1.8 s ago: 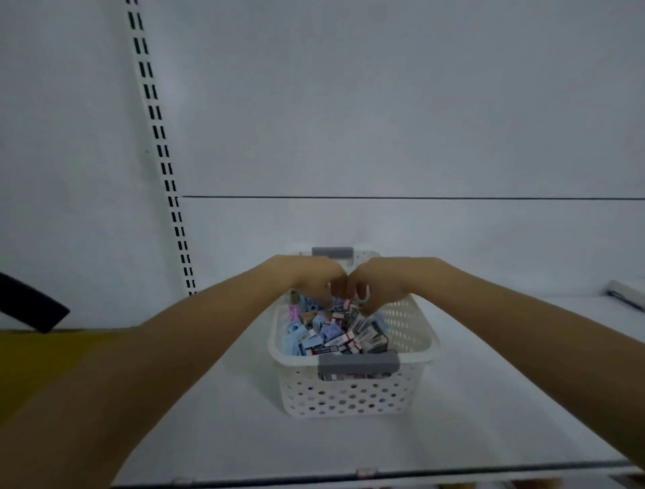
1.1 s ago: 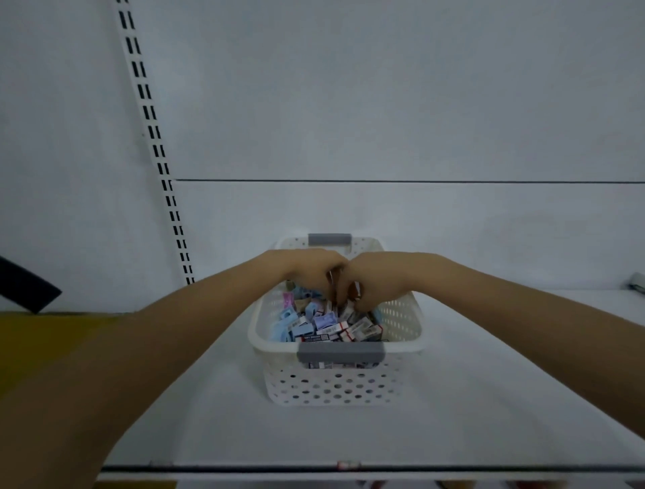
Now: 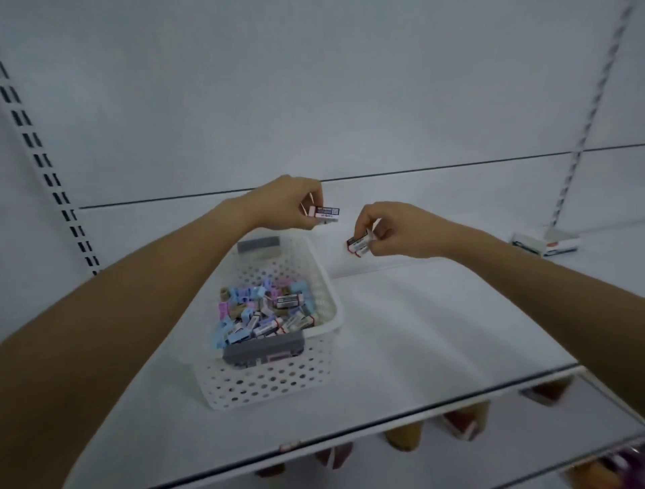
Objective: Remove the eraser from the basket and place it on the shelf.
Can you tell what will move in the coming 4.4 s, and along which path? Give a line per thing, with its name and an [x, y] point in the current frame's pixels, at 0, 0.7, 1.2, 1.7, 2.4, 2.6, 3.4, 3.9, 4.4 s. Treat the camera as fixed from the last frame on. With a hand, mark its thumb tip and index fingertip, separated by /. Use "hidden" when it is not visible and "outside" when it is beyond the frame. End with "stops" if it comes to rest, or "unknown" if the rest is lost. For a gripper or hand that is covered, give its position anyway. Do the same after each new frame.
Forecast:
white sleeved erasers: [326, 214] [566, 263] [515, 251] [501, 264] [533, 261] [545, 260] hidden hidden hidden
white sleeved erasers: [359, 245] [603, 292] [532, 259] [531, 267] [561, 262] [572, 261] hidden hidden hidden
left hand: [322, 222]/[319, 209] [535, 270]/[527, 257] [498, 260]/[493, 251] [491, 255]/[484, 253] [490, 218]/[482, 219] [470, 206]/[461, 210] [252, 280]/[261, 277] [269, 310]/[278, 297] [270, 291]/[268, 289]
right hand: [371, 249]/[357, 240] [601, 290]/[584, 286] [532, 258]/[520, 256] [517, 253]/[510, 253] [516, 248]/[498, 250] [501, 250]/[483, 254] [314, 271]/[306, 273] [291, 276]/[280, 276] [290, 300]/[285, 297]

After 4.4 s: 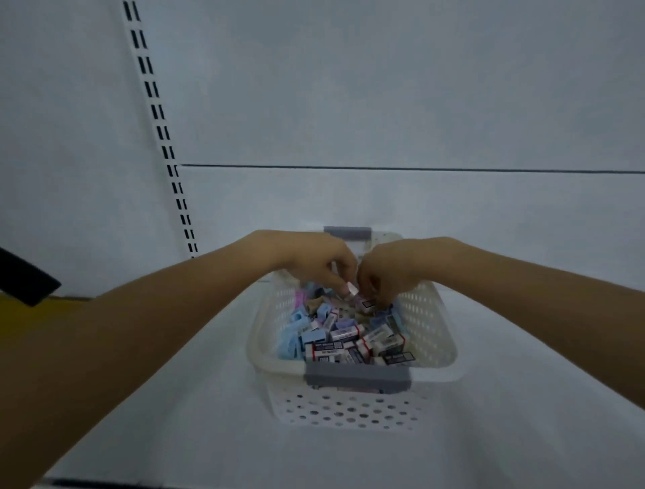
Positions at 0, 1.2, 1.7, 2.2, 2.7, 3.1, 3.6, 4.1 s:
white sleeved erasers: [350, 289] [335, 299] [346, 232] [599, 236] outside outside outside outside
white sleeved erasers: hidden [373, 327] [373, 264] outside outside outside outside outside
left hand: [352, 290]/[348, 287] [338, 311]/[346, 300] [343, 234]/[348, 230] [591, 237]/[603, 228] outside outside outside outside
right hand: [371, 306]/[365, 299] [379, 343]/[361, 325] [368, 277]/[356, 263] outside outside outside outside outside

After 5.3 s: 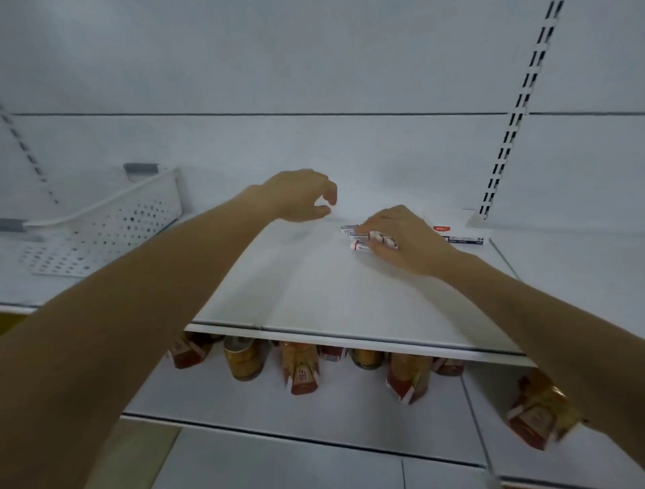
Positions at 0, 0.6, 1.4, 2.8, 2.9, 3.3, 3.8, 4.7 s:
white sleeved erasers: hidden hidden hidden [114, 225] [114, 225] [120, 188] [111, 158] [337, 207]
white sleeved erasers: hidden hidden hidden [112, 235] [111, 233] [114, 234] [88, 194] [390, 246]
left hand: [331, 203]/[336, 196] [76, 129]/[96, 138] [77, 217]/[98, 208] [97, 235]/[135, 221] [97, 235]/[136, 221] [113, 197]/[129, 187] [109, 168]/[121, 161] [336, 226]/[346, 207]
right hand: [364, 241]/[356, 238] [128, 163]/[124, 159] [101, 202]/[105, 201] [102, 240]/[111, 235] [101, 239]/[108, 237] [105, 240]/[110, 235] [86, 192]/[78, 192] [391, 235]/[377, 232]

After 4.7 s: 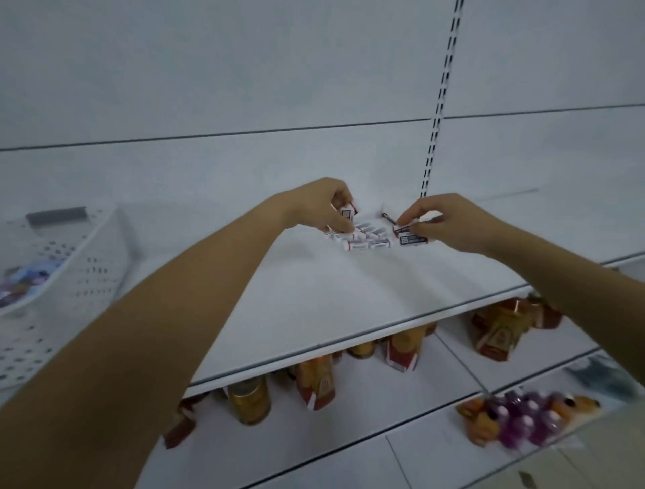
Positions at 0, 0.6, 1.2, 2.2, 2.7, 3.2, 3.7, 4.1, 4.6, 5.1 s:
white sleeved erasers: [346, 213] [353, 236] [353, 240] [357, 246] [359, 247] hidden hidden hidden hidden hidden
white sleeved erasers: [410, 235] [383, 245] [383, 247] [382, 250] [387, 251] hidden hidden hidden hidden hidden
left hand: [351, 229]/[353, 211] [364, 245]/[348, 227] [351, 239]/[336, 236] [354, 249]/[350, 237] [353, 243]/[352, 233] [305, 200]/[302, 191] [66, 189]/[81, 192] outside [10, 310]/[5, 295] [31, 313]/[31, 286]
right hand: [406, 226]/[398, 226] [387, 239]/[372, 236] [405, 236]/[386, 233] [384, 248]/[371, 233] [396, 254]/[379, 235] [349, 238]/[328, 227] [127, 229]/[110, 226] [36, 265]/[29, 266] [58, 260]/[52, 259] [62, 261]/[36, 266]

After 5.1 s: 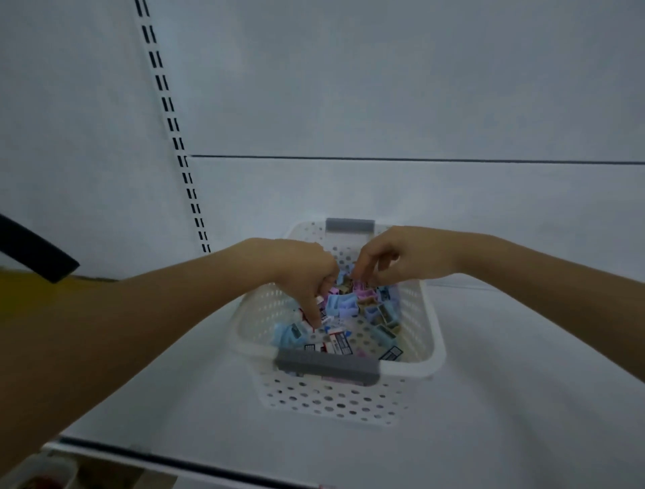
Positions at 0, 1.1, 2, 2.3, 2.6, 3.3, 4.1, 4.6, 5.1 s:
white sleeved erasers: [313, 311] [331, 306] [330, 244] [326, 228] [319, 221] [474, 222] outside outside outside
white sleeved erasers: hidden hidden [325, 335] [325, 330] [323, 322] [561, 290] outside outside outside
left hand: [327, 323]/[322, 291] [331, 318]/[337, 296] [330, 253]/[336, 235] [324, 236]/[331, 217] [316, 230]/[328, 210] [463, 230]/[493, 218] outside outside outside
right hand: [367, 281]/[350, 282] [370, 288]/[352, 287] [329, 341]/[317, 331] [328, 344]/[311, 329] [331, 328]/[317, 315] [572, 306]/[556, 290] outside outside outside

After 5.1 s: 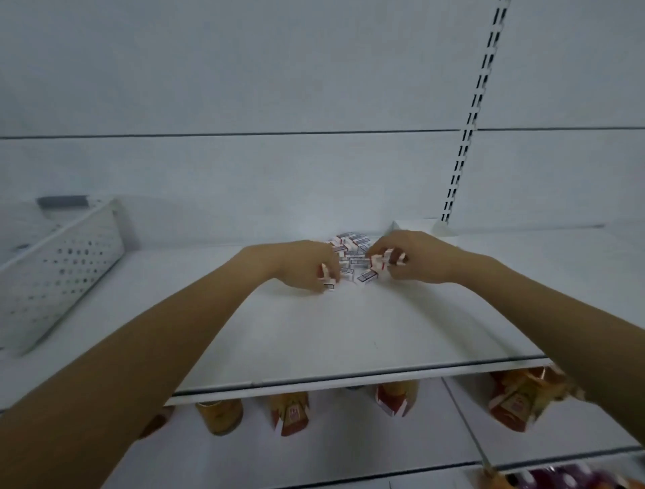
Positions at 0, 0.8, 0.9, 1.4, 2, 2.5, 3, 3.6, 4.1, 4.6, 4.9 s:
left hand: [325, 283]/[340, 277] [338, 273]/[338, 246] [329, 258]/[328, 232] [190, 182]/[194, 185] outside outside outside outside/[12, 279] outside/[11, 274] [1, 296]/[32, 272] outside/[27, 267]
right hand: [390, 268]/[367, 257] [367, 271]/[350, 253] [365, 268]/[347, 250] [259, 248]/[240, 251] outside outside [42, 263]/[36, 258] [44, 269]/[41, 261] [40, 266]/[37, 260] [40, 268]/[37, 260] [28, 270]/[30, 267]

